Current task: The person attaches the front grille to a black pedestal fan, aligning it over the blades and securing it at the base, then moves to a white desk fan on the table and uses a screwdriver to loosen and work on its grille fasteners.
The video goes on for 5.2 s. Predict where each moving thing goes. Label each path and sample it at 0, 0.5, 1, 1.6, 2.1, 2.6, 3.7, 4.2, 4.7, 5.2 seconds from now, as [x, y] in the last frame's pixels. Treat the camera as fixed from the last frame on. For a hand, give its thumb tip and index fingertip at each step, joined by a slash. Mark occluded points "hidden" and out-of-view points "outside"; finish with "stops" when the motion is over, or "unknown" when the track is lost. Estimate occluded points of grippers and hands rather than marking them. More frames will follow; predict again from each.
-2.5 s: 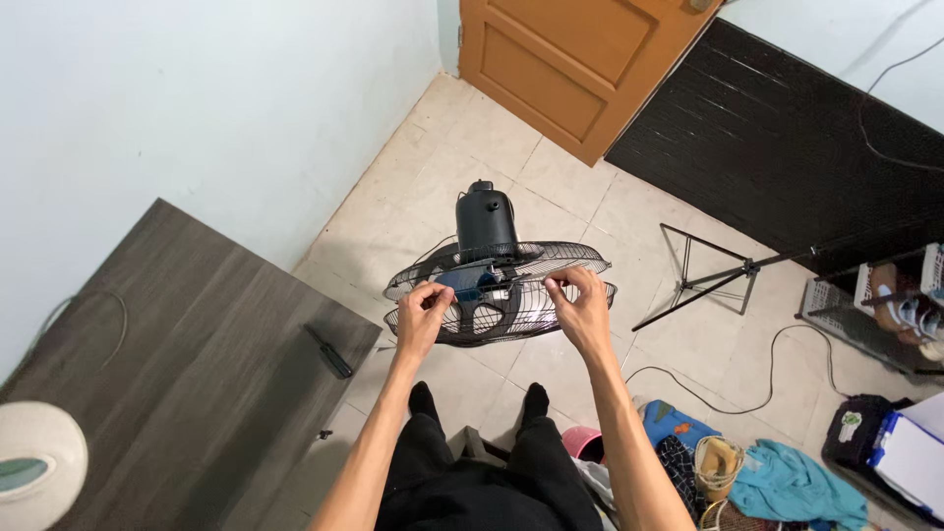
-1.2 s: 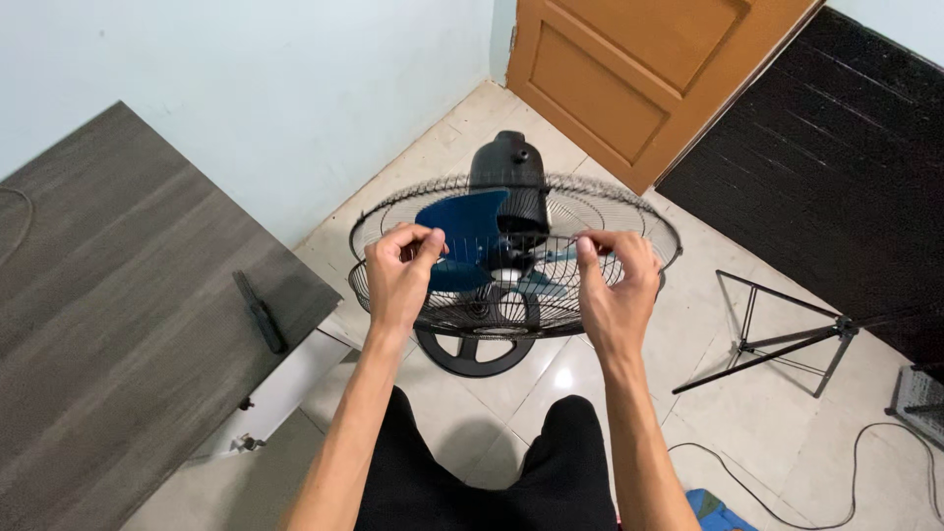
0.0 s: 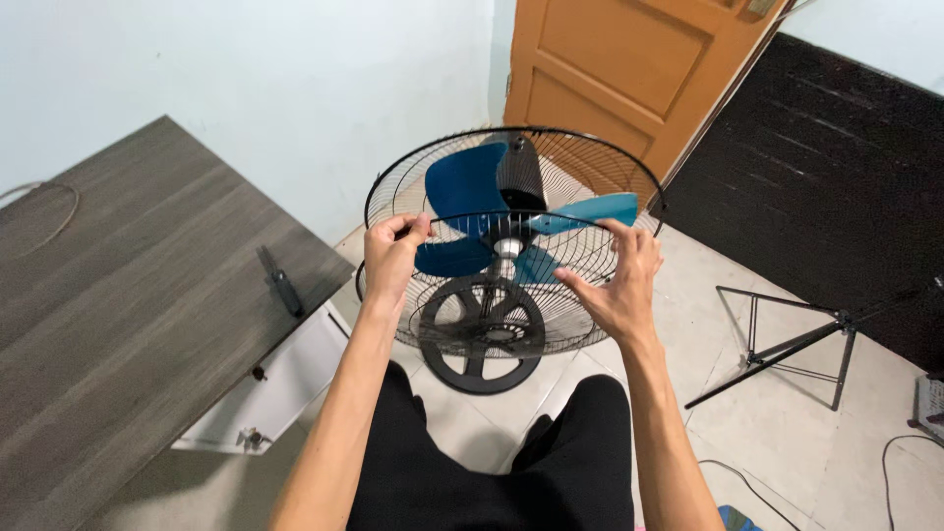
black wire front fan grille: [501, 295] [493, 277] [488, 265] [488, 268] [485, 274] [482, 271] stops
left hand: [427, 214]/[432, 232] [387, 205]/[390, 226] [369, 195]/[373, 220] [354, 211]/[360, 225] [348, 223]/[347, 230] [343, 218]/[345, 224] [341, 218]/[350, 216] [347, 217]/[353, 216] [344, 212]/[353, 212] [344, 208]/[351, 208]
right hand: [552, 274]/[599, 223] [556, 240]/[598, 222] [577, 228]/[614, 204] [587, 266]/[634, 244] [590, 264]/[636, 243] [589, 265]/[638, 243] [588, 255]/[631, 231] [600, 252]/[634, 230] [600, 250]/[630, 234] [601, 247]/[627, 233]

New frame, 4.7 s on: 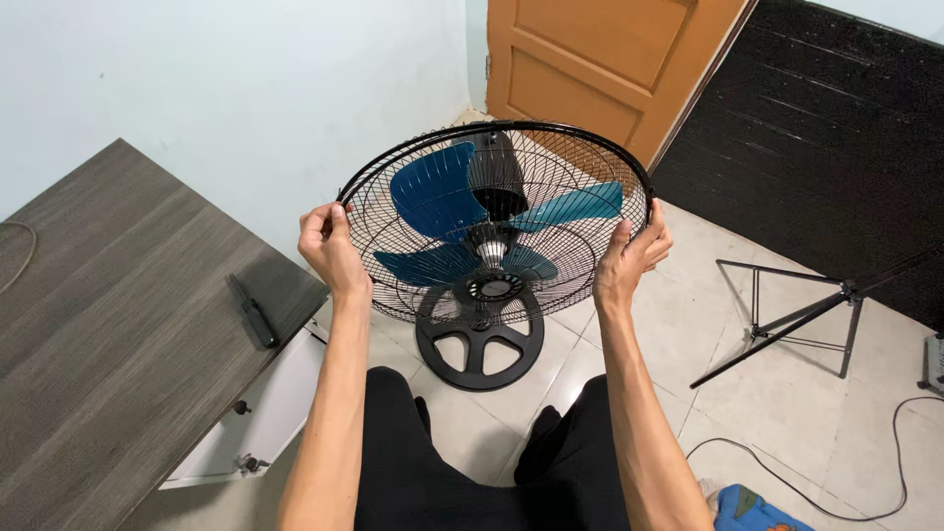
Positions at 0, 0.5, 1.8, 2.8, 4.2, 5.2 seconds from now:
black wire front fan grille: [494, 245] [493, 242] [470, 234] stops
black pedestal fan with blue blades: [491, 239] [491, 239] [491, 239] [491, 239] [464, 229] [470, 230]
left hand: [335, 197]/[345, 197] [334, 193]/[343, 193] [316, 167]/[311, 163] [308, 160]/[314, 159] [302, 212]/[337, 192] [309, 210]/[339, 210]
right hand: [628, 212]/[659, 192] [629, 208]/[655, 192] [621, 209]/[647, 190] [615, 209]/[641, 197] [622, 210]/[637, 200] [618, 228]/[630, 214]

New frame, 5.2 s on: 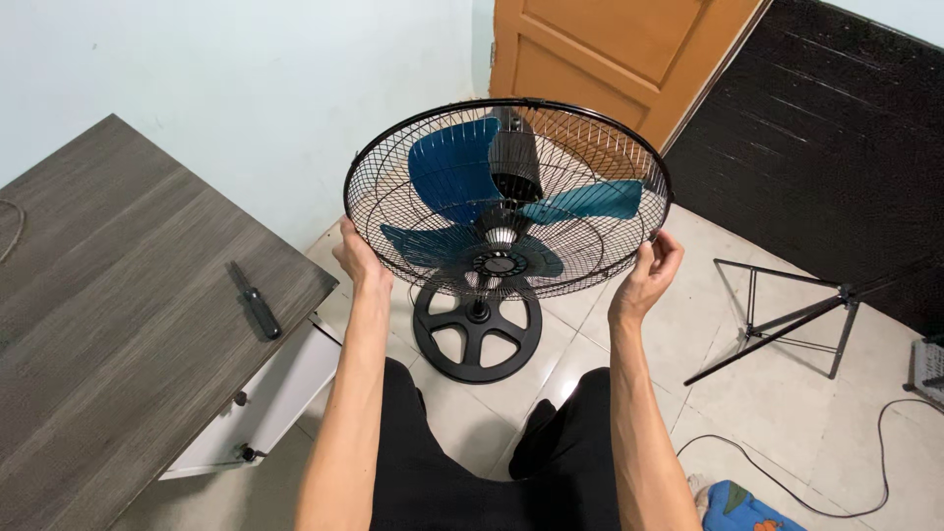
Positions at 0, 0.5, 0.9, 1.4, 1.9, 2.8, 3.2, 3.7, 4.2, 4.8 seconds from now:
black wire front fan grille: [501, 224] [501, 219] [500, 220] [498, 224] [501, 210] [514, 178] [518, 181] [520, 189] [516, 194] [519, 181]
black pedestal fan with blue blades: [501, 226] [501, 222] [500, 221] [498, 224] [501, 212] [510, 194] [512, 203] [514, 214] [511, 220] [514, 209]
left hand: [337, 199]/[365, 200] [368, 223]/[371, 213] [358, 222]/[356, 219] [381, 241]/[370, 225] [396, 217]/[388, 210] [388, 199]/[404, 209] [384, 208]/[400, 227] [380, 214]/[395, 236] [369, 222]/[390, 245] [387, 211]/[406, 231]
right hand: [652, 229]/[664, 215] [638, 228]/[669, 225] [638, 234]/[646, 236] [640, 245]/[623, 243] [585, 247]/[636, 239] [612, 222]/[617, 232] [620, 228]/[619, 244] [628, 233]/[626, 253] [624, 240]/[629, 265] [624, 223]/[630, 247]

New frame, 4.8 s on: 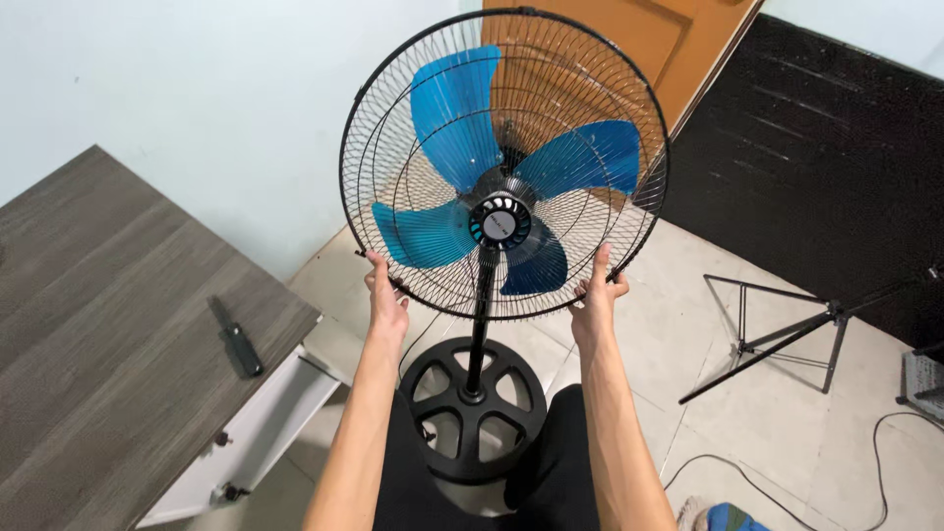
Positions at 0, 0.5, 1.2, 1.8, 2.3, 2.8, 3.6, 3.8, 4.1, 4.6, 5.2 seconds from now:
black wire front fan grille: [501, 196] [503, 193] [506, 186] [517, 188] stops
left hand: [364, 228]/[386, 247] [395, 236]/[383, 240] [403, 226]/[385, 246] [402, 245]/[402, 247] [447, 280]/[429, 260] [475, 285]/[467, 280] [473, 290]/[467, 279] [468, 290]/[462, 280] [466, 290]/[465, 282] [470, 281]/[484, 268] [477, 289]/[493, 271]
right hand: [609, 238]/[616, 262] [608, 248]/[626, 265] [563, 258]/[579, 262] [569, 267]/[585, 282] [570, 272]/[589, 289] [574, 270]/[584, 284] [535, 293]/[542, 280] stops

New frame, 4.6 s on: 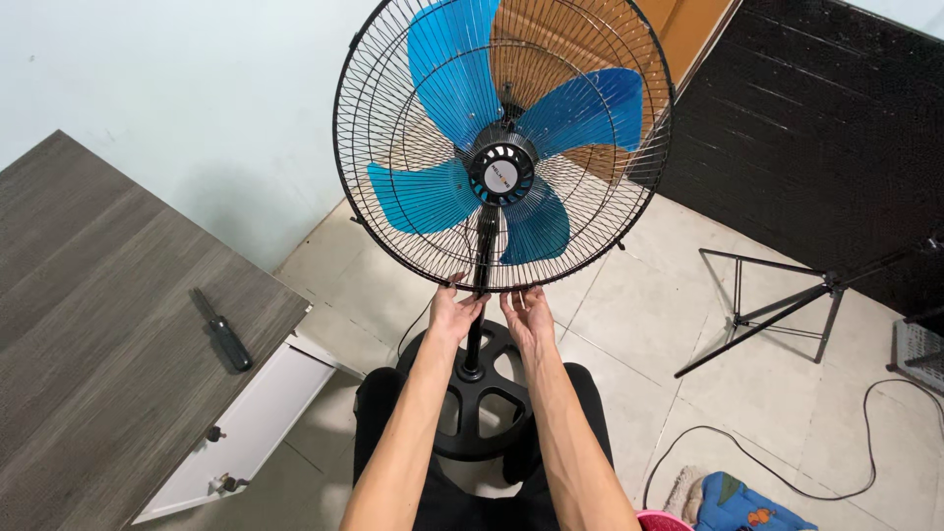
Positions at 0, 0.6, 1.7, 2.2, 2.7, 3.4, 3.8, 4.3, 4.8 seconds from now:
left hand: [457, 260]/[472, 246] [464, 269]/[480, 250] [472, 264]/[485, 265] [471, 276]/[480, 271] [454, 268]/[474, 265] [411, 245]/[468, 258] [414, 243]/[439, 239] [425, 246]/[443, 237] [430, 245]/[443, 232]
right hand: [520, 277]/[529, 264] [525, 279]/[533, 263] [531, 275]/[540, 264] [529, 280]/[542, 270] [530, 280]/[541, 265] [534, 270]/[532, 257] [523, 276]/[533, 268] [493, 265]/[490, 255] [482, 223]/[475, 241]

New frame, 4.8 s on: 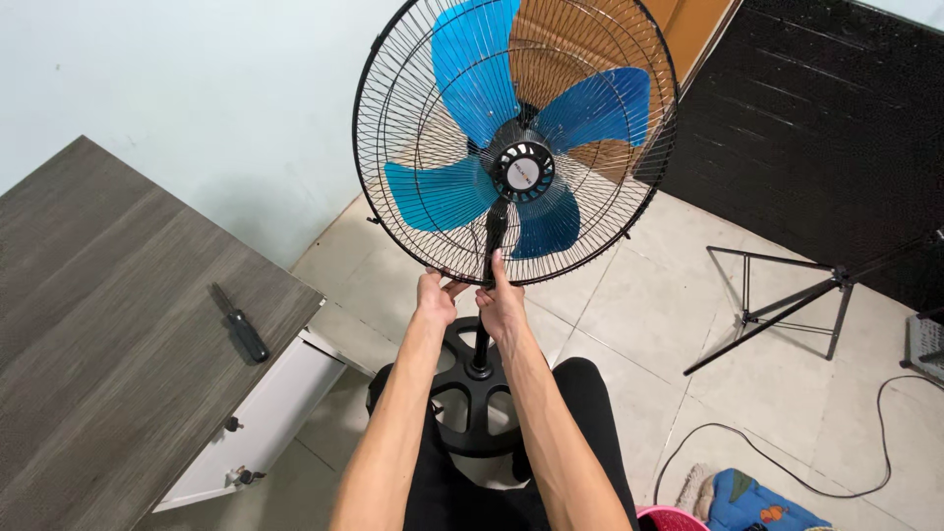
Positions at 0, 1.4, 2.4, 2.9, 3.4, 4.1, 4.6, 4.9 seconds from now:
black wire front fan grille: [519, 153] [517, 149] [492, 154] [476, 151] [470, 159] [471, 153] stops
black pedestal fan with blue blades: [513, 186] [511, 178] [493, 186] [479, 182] [475, 187] [475, 183] stops
left hand: [439, 248]/[451, 235] [432, 246]/[453, 247] [435, 243]/[456, 248] [459, 225]/[492, 239] [454, 233]/[480, 254] [455, 230]/[481, 252] stops
right hand: [492, 226]/[484, 244] [485, 240]/[477, 267] [540, 234]/[552, 250] [531, 240]/[549, 248] [596, 245]/[612, 225] [598, 236]/[580, 231] [608, 229]/[580, 221] [611, 229]/[566, 225]

